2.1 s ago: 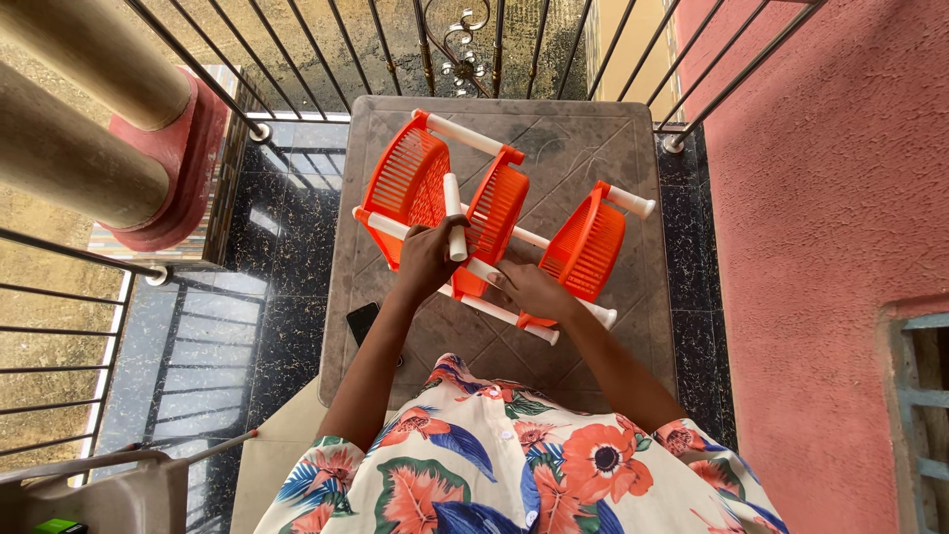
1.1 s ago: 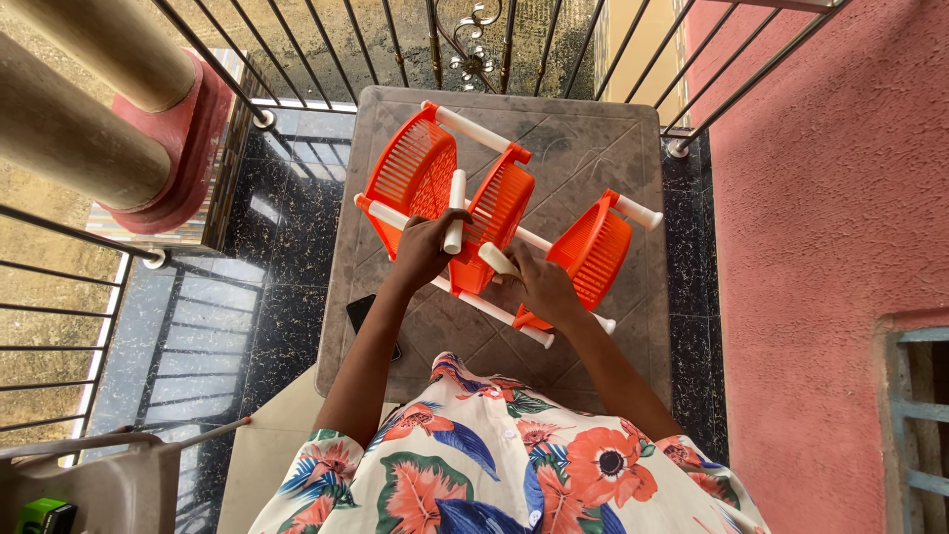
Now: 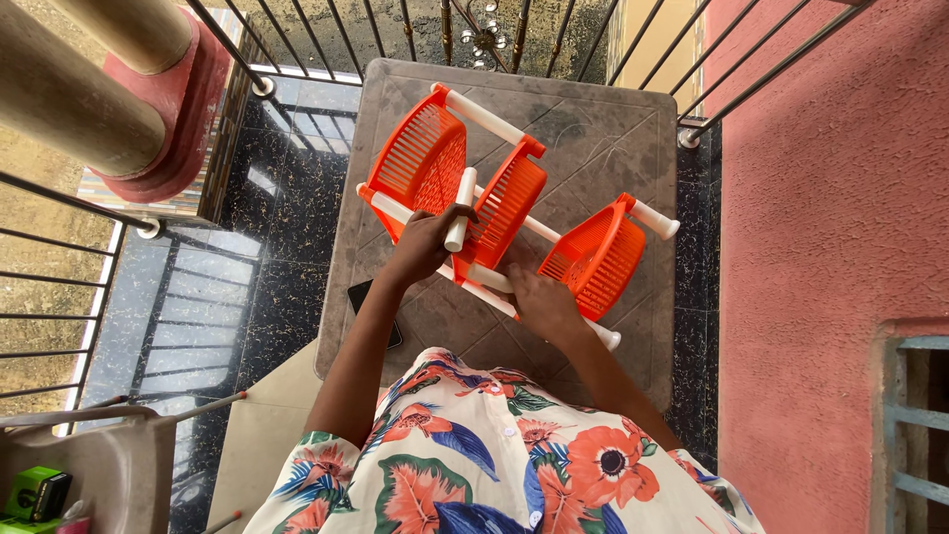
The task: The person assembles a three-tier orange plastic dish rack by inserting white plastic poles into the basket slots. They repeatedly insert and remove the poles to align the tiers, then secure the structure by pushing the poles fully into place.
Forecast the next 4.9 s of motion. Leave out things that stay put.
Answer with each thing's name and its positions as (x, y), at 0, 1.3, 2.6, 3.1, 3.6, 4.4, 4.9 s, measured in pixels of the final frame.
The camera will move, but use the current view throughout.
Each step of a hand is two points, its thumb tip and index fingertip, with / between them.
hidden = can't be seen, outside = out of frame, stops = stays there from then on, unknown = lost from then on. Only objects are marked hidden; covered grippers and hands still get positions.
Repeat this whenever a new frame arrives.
orange three-tier plastic rack: (506, 212) (504, 200) (499, 198) (494, 197) (493, 196) (486, 194) (477, 202)
white plastic pole: (461, 209) (461, 189) (449, 196) (447, 189) (446, 185) (444, 179) (434, 202)
white plastic pole: (494, 280) (500, 244) (484, 259) (489, 259) (492, 256) (496, 254) (500, 263)
left hand: (459, 247)/(471, 216) (474, 246)/(471, 205) (461, 241)/(461, 205) (460, 217)/(459, 200) (458, 211)/(457, 194) (455, 203)/(456, 187) (454, 226)/(445, 209)
right hand: (510, 295)/(514, 272) (506, 254)/(512, 237) (482, 264)/(497, 254) (490, 290)/(512, 262) (507, 289)/(524, 251) (530, 285)/(539, 255) (544, 283)/(547, 256)

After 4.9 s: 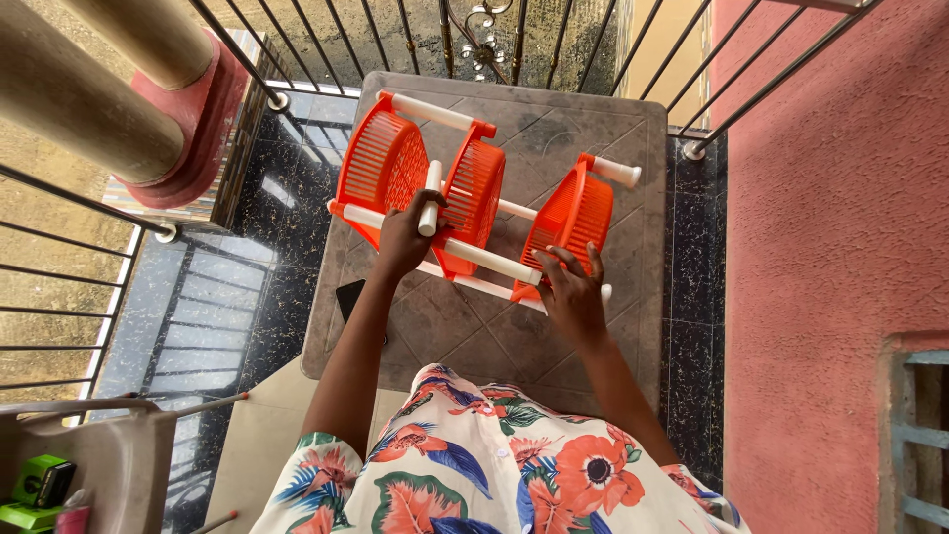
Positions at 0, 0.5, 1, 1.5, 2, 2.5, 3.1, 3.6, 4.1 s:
orange three-tier plastic rack: (472, 200) (477, 204) (490, 207) (490, 211) (487, 211) (493, 213) (494, 214) (490, 214) (483, 207)
white plastic pole: (430, 199) (434, 220) (449, 228) (446, 229) (442, 229) (449, 233) (448, 233) (442, 226) (437, 227)
white plastic pole: (492, 261) (495, 274) (503, 281) (501, 285) (495, 285) (497, 286) (489, 288) stops
left hand: (449, 223)/(440, 206) (456, 232)/(439, 214) (470, 242)/(454, 226) (470, 239)/(453, 227) (468, 240)/(449, 226) (470, 241)/(451, 227) (459, 240)/(450, 222) (460, 233)/(445, 221) (455, 226)/(438, 216)
right hand: (536, 282)/(538, 255) (519, 301)/(528, 269) (493, 291)/(505, 272) (489, 293)/(506, 279) (479, 293)/(501, 282) (489, 290)/(504, 283) (477, 296)/(496, 285) (502, 301)/(500, 283) (487, 286)/(490, 275)

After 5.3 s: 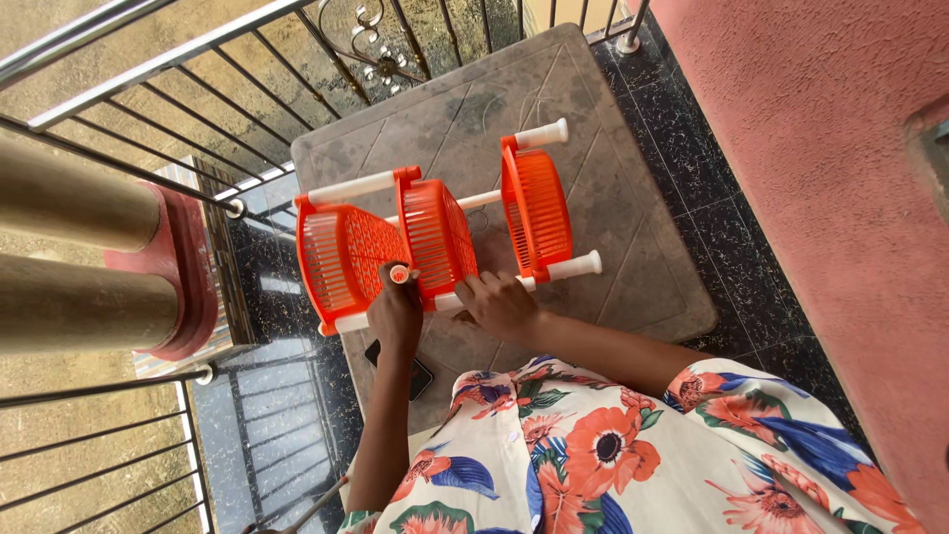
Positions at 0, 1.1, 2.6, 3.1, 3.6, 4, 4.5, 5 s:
right hand: (456, 316)/(472, 291) (475, 294)/(494, 280) (470, 297)/(481, 278) (471, 297)/(483, 279) (471, 300)/(476, 275) (472, 295)/(485, 281) (464, 302)/(481, 280) (464, 297)/(479, 274)

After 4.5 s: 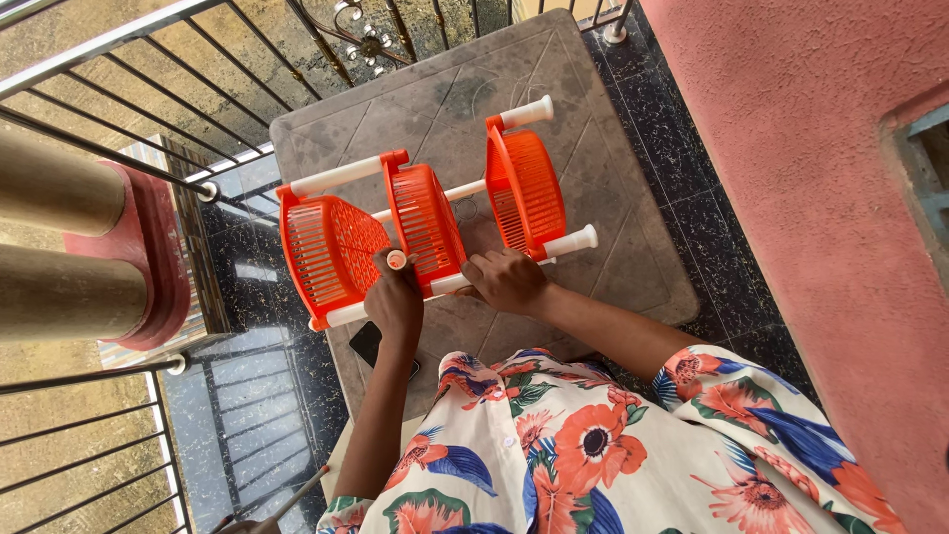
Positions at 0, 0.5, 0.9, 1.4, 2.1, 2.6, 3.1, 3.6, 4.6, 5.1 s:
white plastic pole: (396, 260) (392, 254) (393, 258) (384, 264) (362, 265) (340, 282) (348, 278) (408, 261) (482, 252) hidden
white plastic pole: (472, 277) (471, 271) (469, 271) (463, 274) (472, 272) (480, 278) (485, 285) (487, 290) (493, 283) (486, 289)
left hand: (412, 255)/(390, 256) (409, 250)/(388, 250) (410, 250)/(388, 250) (404, 255)/(384, 257) (383, 263)/(368, 254) (338, 252)/(341, 263) (371, 256)/(367, 274) (436, 267)/(410, 222) (496, 260)/(489, 244) (457, 233)/(450, 250)
right hand: (458, 294)/(475, 272) (458, 289)/(473, 265) (458, 280)/(471, 264) (448, 290)/(466, 269) (466, 264)/(472, 257) (523, 245)/(526, 241) (559, 247)/(574, 220) (554, 277)/(575, 240) (563, 270)/(571, 243) (575, 272)/(577, 243)

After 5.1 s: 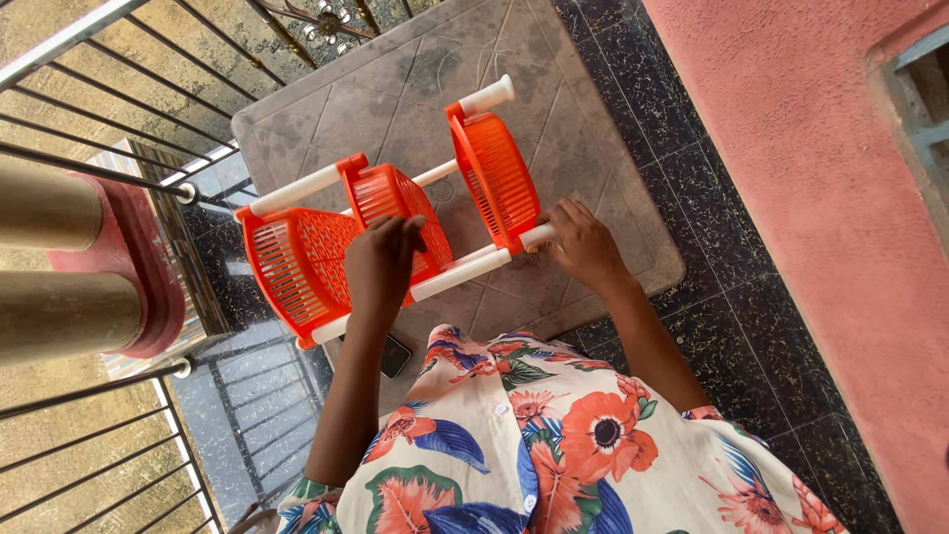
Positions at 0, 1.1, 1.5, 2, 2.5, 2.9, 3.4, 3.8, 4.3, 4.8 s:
orange three-tier plastic rack: (403, 211) (394, 228) (395, 230) (389, 231) (400, 228) (395, 206) (394, 213) (385, 219) stops
white plastic pole: hidden (350, 315) (352, 311) (445, 266) (600, 180) (575, 253) (571, 258) (571, 260) (567, 269) (567, 269)
white plastic pole: (461, 273) (465, 273) (465, 275) (456, 304) (462, 281) (453, 251) (457, 258) (465, 263) (450, 253) (448, 254)
left hand: (419, 221)/(415, 238) (307, 239)/(343, 268) (310, 241)/(345, 258) (409, 249)/(414, 217) (403, 220)/(382, 202) (421, 242)/(387, 194) (436, 247)/(400, 202) (479, 268)/(460, 227) (490, 251)/(480, 215) (491, 247)/(482, 225)
right hand: (549, 247)/(549, 218) (531, 253)/(549, 221) (531, 251)/(547, 219) (470, 285)/(464, 252) (602, 200)/(615, 186) (577, 254)/(586, 239) (564, 261)/(580, 239) (563, 263)/(584, 243) (598, 219)/(603, 211) (520, 230)/(525, 199)

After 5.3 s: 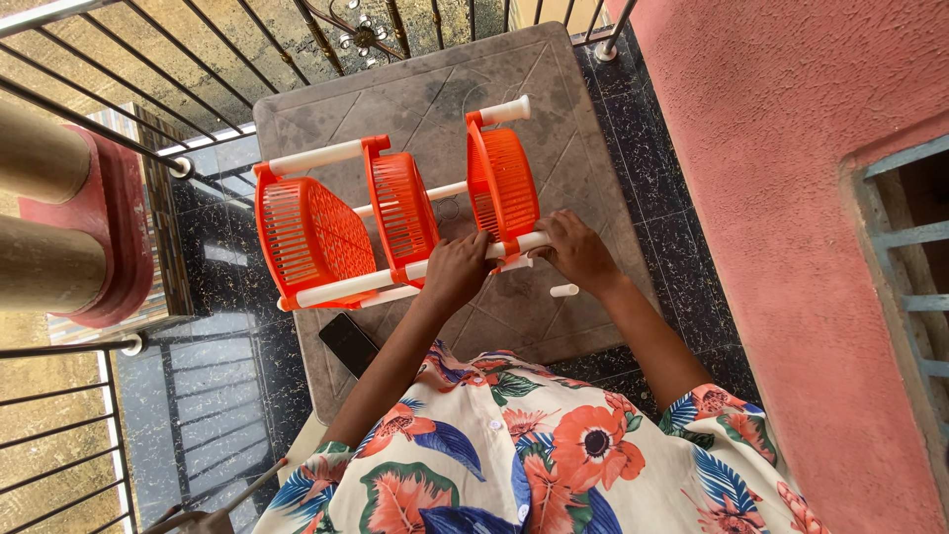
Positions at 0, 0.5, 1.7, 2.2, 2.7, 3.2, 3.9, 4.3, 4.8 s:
orange three-tier plastic rack: (403, 209) (406, 214) (403, 220) (401, 220) (404, 224) (442, 213) (456, 218) (454, 208) (437, 220)
white plastic pole: (455, 261) (469, 268) (460, 275) (461, 274) (457, 279) (477, 254) (483, 252) (471, 220) (461, 226)
left hand: (498, 264)/(484, 243) (482, 276)/(466, 252) (497, 288)/(470, 270) (499, 284)/(472, 256) (386, 215)/(390, 216) (379, 223)/(391, 209) (395, 252)/(407, 229) (387, 248)/(411, 227) (384, 146)/(333, 93)
right hand: (528, 254)/(541, 225) (532, 268)/(548, 239) (532, 272)/(544, 248) (535, 268)/(549, 232) (552, 218)/(551, 240) (562, 153)/(571, 160) (500, 208)/(544, 177) (462, 213)/(471, 190) (449, 203)/(441, 210)

